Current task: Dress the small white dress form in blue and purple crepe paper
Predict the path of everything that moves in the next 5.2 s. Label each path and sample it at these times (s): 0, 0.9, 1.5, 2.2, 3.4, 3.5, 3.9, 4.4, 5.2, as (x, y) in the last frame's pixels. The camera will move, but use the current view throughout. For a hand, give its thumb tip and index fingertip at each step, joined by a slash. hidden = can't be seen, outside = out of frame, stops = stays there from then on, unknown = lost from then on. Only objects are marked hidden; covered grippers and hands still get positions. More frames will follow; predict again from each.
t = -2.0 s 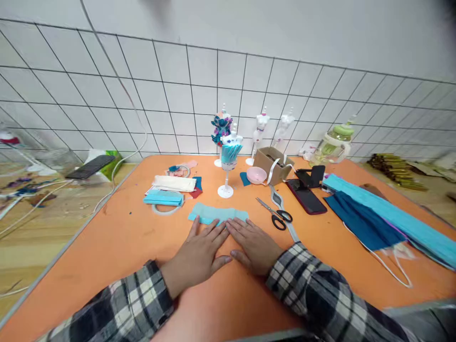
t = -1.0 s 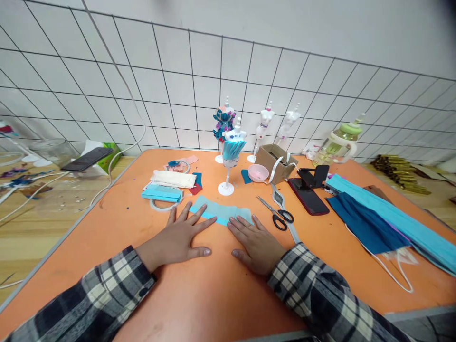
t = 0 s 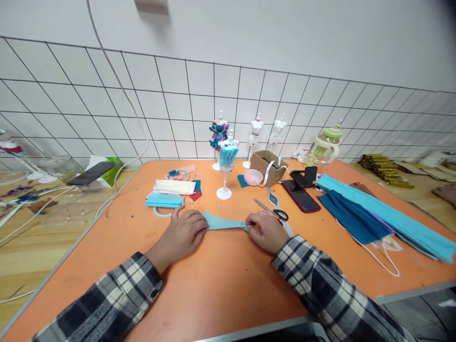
small white dress form with light blue pleated bodice: (227, 162) (227, 162) (206, 217) (203, 232) (203, 238) (202, 238) (195, 236) (194, 234) (198, 207)
light blue crepe paper strip: (225, 223) (240, 229) (244, 240) (226, 219) (226, 223) (226, 224) (221, 224) (212, 224) (262, 191)
left hand: (203, 229)/(209, 231) (241, 169)/(210, 145) (211, 199)/(216, 203) (207, 222)/(215, 216) (215, 225)/(215, 216) (215, 225)/(214, 213) (206, 216)/(209, 213) (203, 217)/(208, 209) (209, 216)/(210, 203)
right hand: (250, 226)/(247, 228) (236, 224)/(229, 219) (230, 222)/(223, 221) (218, 203)/(217, 206) (219, 207)/(221, 208) (219, 207)/(222, 209) (216, 210)/(221, 199) (215, 224)/(215, 232) (268, 195)/(264, 194)

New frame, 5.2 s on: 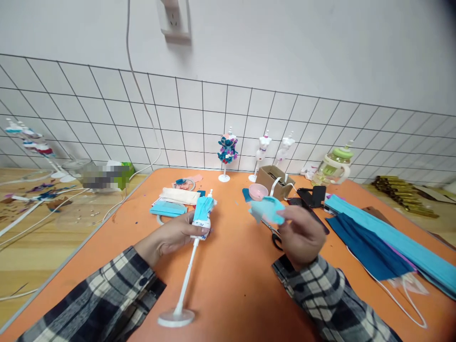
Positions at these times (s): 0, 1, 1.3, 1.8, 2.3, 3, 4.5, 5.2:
small white dress form with light blue pleated bodice: (202, 220) (214, 248) (217, 243) (217, 244) (218, 246) (219, 245) (218, 244) (208, 228)
light blue crepe paper strip: (267, 211) (256, 222) (256, 222) (256, 222) (256, 222) (256, 222) (254, 238) (245, 248)
left hand: (212, 231)/(214, 217) (214, 258)/(214, 240) (218, 246)/(217, 232) (216, 246)/(219, 245) (218, 248)/(219, 245) (215, 241)/(218, 241) (212, 254)/(217, 241) (217, 254)/(221, 244)
right hand: (273, 215)/(269, 213) (225, 266)/(225, 251) (231, 252)/(231, 235) (236, 247)/(232, 252) (232, 254)/(233, 248) (235, 248)/(236, 246) (252, 243)/(249, 244) (254, 277)/(252, 284)

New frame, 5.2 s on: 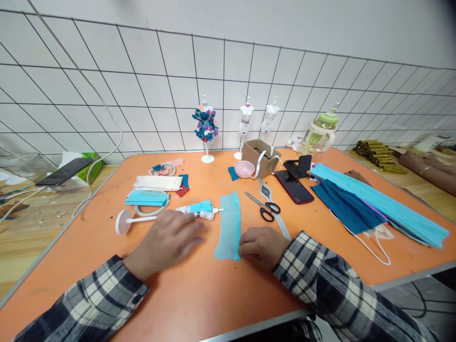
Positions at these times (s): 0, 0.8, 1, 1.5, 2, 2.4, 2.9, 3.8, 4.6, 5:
light blue crepe paper strip: (229, 227) (227, 226) (227, 227) (227, 225) (227, 223) (227, 222) (226, 220) (225, 219) (199, 283) (180, 260)
left hand: (201, 237)/(204, 227) (222, 257)/(224, 259) (222, 251)/(220, 257) (220, 249)/(222, 255) (226, 249)/(225, 252) (223, 247)/(221, 251) (241, 280)/(241, 254) (233, 260)/(237, 247) (188, 251)/(189, 253) (188, 216)/(190, 218)
right hand: (242, 252)/(241, 258) (241, 254)/(238, 257) (241, 254)/(238, 256) (243, 247)/(240, 249) (243, 245)/(241, 249) (243, 246)/(241, 249) (244, 246)/(242, 249) (239, 245)/(239, 248) (205, 247)/(212, 245) (204, 218)/(206, 218)

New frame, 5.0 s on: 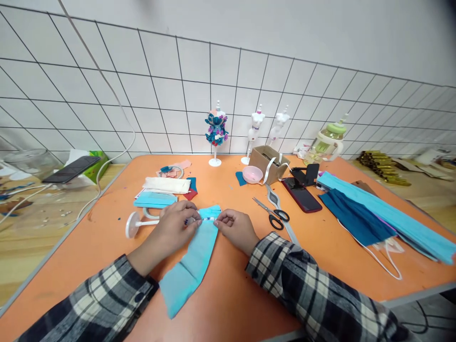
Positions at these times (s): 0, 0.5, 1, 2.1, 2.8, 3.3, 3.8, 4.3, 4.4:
light blue crepe paper strip: (191, 266) (193, 261) (194, 260) (188, 261) (203, 262) (204, 262) (200, 256) (203, 252) (203, 251)
left hand: (199, 220)/(200, 223) (202, 216)/(202, 218) (202, 215)/(201, 217) (201, 220)/(203, 218) (188, 227)/(205, 223) (194, 223)/(202, 224) (193, 222)/(202, 222) stops

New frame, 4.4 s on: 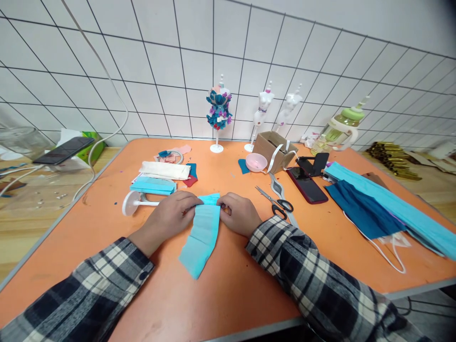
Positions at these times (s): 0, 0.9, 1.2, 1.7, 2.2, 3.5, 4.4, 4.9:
small white dress form with light blue pleated bodice: (202, 202) (203, 202) (202, 203) (203, 204) (199, 208) (196, 218) stops
light blue crepe paper strip: (202, 238) (199, 239) (197, 238) (197, 241) (200, 238) (206, 244) (203, 248) (198, 256)
left hand: (194, 206)/(202, 205) (194, 205)/(203, 204) (200, 202)/(201, 204) (192, 211)/(206, 211) (192, 214)/(205, 206) (191, 220)/(205, 216) (187, 221)/(199, 221) (187, 225)/(197, 223)
right hand: (222, 209)/(216, 208) (222, 208)/(218, 209) (216, 211)/(217, 207) (217, 212)/(217, 208) (227, 214)/(216, 206) (218, 218)/(212, 215) (217, 222)/(212, 224) (218, 228)/(211, 228)

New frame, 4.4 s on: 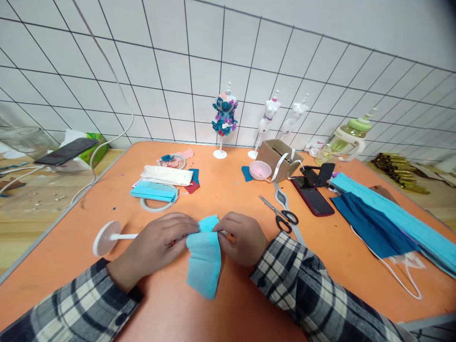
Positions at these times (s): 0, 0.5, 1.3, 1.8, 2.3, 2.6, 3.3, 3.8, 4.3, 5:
small white dress form with light blue pleated bodice: (197, 231) (196, 230) (198, 232) (197, 233) (196, 235) (196, 235) (196, 237) (194, 237) (194, 250) (193, 253)
light blue crepe paper strip: (204, 262) (198, 271) (193, 275) (191, 282) (191, 284) (189, 286) (184, 289) (195, 280) (209, 273) (206, 278)
left hand: (189, 232)/(201, 231) (188, 235)/(199, 233) (182, 242)/(198, 239) (182, 245)/(196, 242) (185, 247)/(201, 241) (183, 250)/(202, 241) (193, 239)/(199, 240) (189, 249)/(197, 238) (198, 252)/(200, 247) (189, 259)/(201, 248)
right hand: (220, 233)/(214, 235) (220, 240)/(213, 239) (218, 240)/(220, 248) (219, 244)/(218, 247) (216, 247)/(220, 253) (217, 247)/(220, 253) (212, 246)/(219, 231) (210, 241)/(219, 216) (219, 234)/(217, 230) (223, 250)/(213, 243)

